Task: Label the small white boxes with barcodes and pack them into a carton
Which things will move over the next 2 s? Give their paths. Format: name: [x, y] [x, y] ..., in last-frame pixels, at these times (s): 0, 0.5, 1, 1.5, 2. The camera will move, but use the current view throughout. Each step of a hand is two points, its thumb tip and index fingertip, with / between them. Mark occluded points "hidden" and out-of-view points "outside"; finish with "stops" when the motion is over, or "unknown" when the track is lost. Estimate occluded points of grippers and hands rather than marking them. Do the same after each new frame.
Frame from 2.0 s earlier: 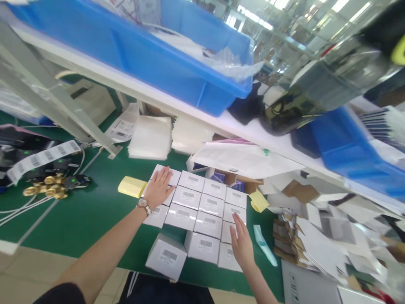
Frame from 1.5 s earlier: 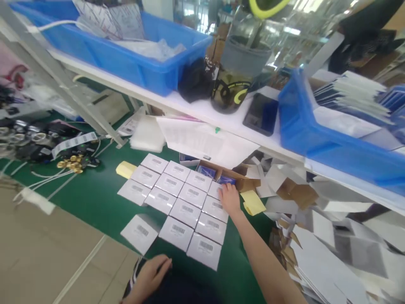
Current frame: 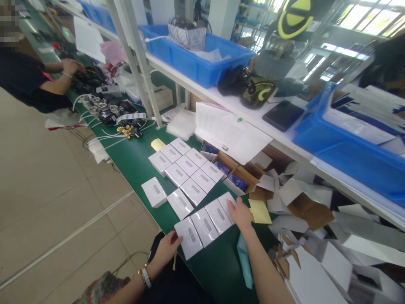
small white barcode box: [154, 192] [158, 193] [159, 236] [173, 253] [169, 244]
small white barcode box: [218, 216] [218, 221] [220, 223] [221, 222] [222, 227]
small white barcode box: [229, 206] [233, 217] [232, 213] [234, 215] [236, 222]
left hand: [183, 236]/[183, 234] [157, 202]/[157, 179] [159, 253]/[163, 220] [176, 274]/[177, 236] [180, 261]/[179, 224]
right hand: [230, 200]/[236, 202] [206, 220]/[208, 208] [225, 223]/[224, 207] [242, 230]/[227, 202] [239, 239]/[224, 208]

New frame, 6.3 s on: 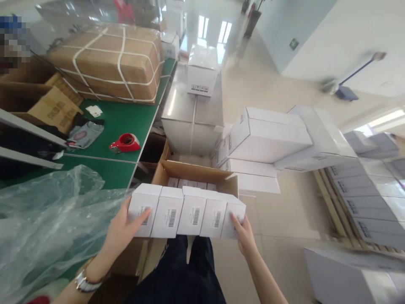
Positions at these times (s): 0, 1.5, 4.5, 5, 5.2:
small white barcode box: [143, 210] [172, 185] stops
small white barcode box: [168, 213] [182, 187] [183, 184] stops
small white barcode box: [192, 212] [194, 186] stops
small white barcode box: [213, 215] [204, 189] stops
small white barcode box: [234, 219] [215, 190] stops
right hand: [232, 212]/[233, 206] [215, 185]/[219, 184] [212, 196]/[214, 199] [211, 196]/[210, 199] [210, 196]/[208, 198]

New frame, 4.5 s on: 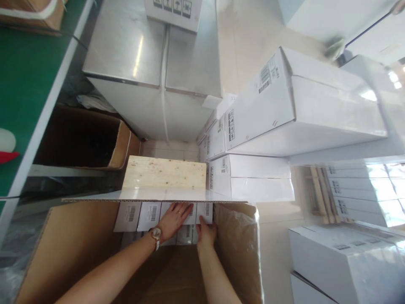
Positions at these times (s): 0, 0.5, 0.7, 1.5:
left hand: [182, 223]/[194, 205] [169, 226]/[182, 209] [166, 229]/[170, 218] [143, 227]/[141, 231]
right hand: [201, 216]/[205, 219] [200, 215]/[198, 219] [198, 216]/[195, 217] [196, 218]/[191, 227]

